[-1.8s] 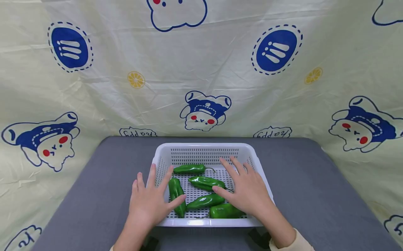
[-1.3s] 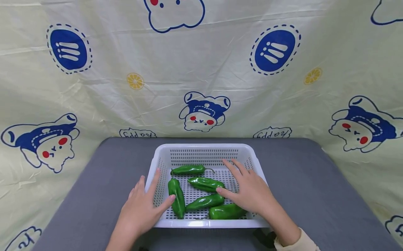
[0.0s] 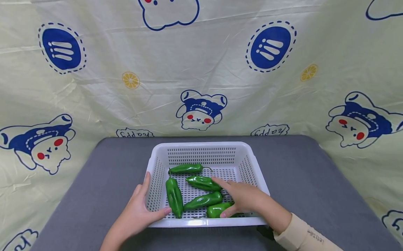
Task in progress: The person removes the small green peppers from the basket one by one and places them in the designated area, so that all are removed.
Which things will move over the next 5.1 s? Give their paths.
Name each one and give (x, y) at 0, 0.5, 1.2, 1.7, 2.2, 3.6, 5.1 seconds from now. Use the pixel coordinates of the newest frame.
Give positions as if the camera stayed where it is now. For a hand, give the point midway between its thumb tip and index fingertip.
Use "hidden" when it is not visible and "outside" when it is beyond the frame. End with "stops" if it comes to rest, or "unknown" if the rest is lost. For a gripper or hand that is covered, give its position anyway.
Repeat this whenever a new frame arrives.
green pepper: (220, 211) (220, 211) (217, 211) (217, 212) (218, 213) (246, 189) (280, 190)
right hand: (222, 195) (220, 197) (213, 205) (215, 210) (217, 211) (238, 175) (276, 178)

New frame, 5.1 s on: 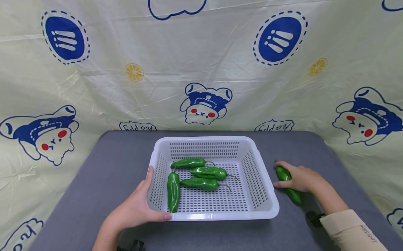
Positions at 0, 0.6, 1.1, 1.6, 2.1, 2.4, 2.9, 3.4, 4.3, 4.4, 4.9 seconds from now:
green pepper: (288, 185) (288, 175) stops
green pepper: (209, 173) (209, 173) (209, 173) (209, 173) (209, 173) (206, 173) (209, 175) (212, 178) (214, 176) (213, 175) (224, 159)
right hand: (280, 174) (278, 151) (240, 140) (209, 159) (205, 173) (207, 177) (211, 180) (212, 183) (213, 181) (212, 178) (222, 164)

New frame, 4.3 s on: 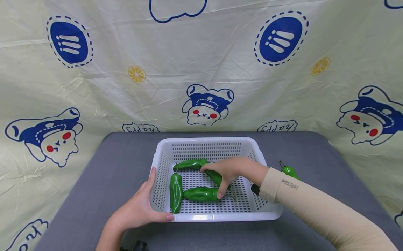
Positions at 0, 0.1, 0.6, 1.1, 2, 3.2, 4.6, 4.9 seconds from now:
green pepper: (215, 177) (215, 176) (226, 160) (261, 153) (285, 172) (279, 179) hidden (275, 176)
right hand: (215, 182) (214, 179) (224, 165) (258, 154) (281, 171) (274, 168) (206, 151) (196, 158)

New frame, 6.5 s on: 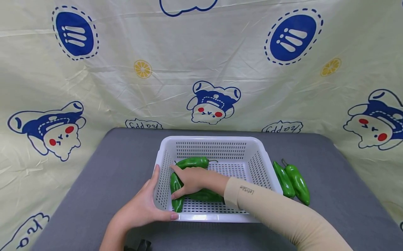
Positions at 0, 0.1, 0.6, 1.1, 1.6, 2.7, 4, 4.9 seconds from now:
green pepper: (176, 191) (176, 191) (176, 191) (178, 185) (190, 173) (276, 159) (288, 185) (288, 202)
right hand: (178, 180) (178, 181) (178, 183) (180, 177) (192, 165) (272, 148) (283, 176) (283, 169)

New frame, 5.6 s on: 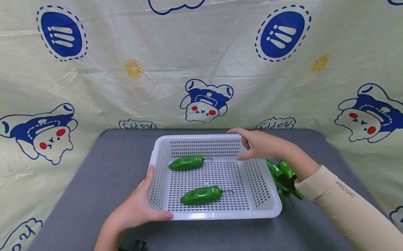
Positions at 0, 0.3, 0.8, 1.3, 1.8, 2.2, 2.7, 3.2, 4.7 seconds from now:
green pepper: (187, 163) (187, 163) (187, 163) (184, 164) (185, 168) (185, 171) (192, 170) (217, 162) (298, 195)
right hand: (238, 146) (214, 152) (195, 160) (191, 163) (191, 172) (189, 174) (194, 175) (215, 167) (293, 191)

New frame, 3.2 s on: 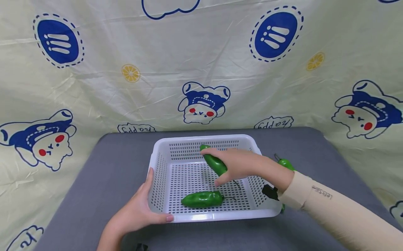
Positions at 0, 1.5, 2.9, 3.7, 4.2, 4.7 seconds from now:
green pepper: (215, 163) (297, 193) (302, 206) stops
right hand: (214, 168) (293, 189) (251, 154) (214, 172) (201, 191) (206, 204)

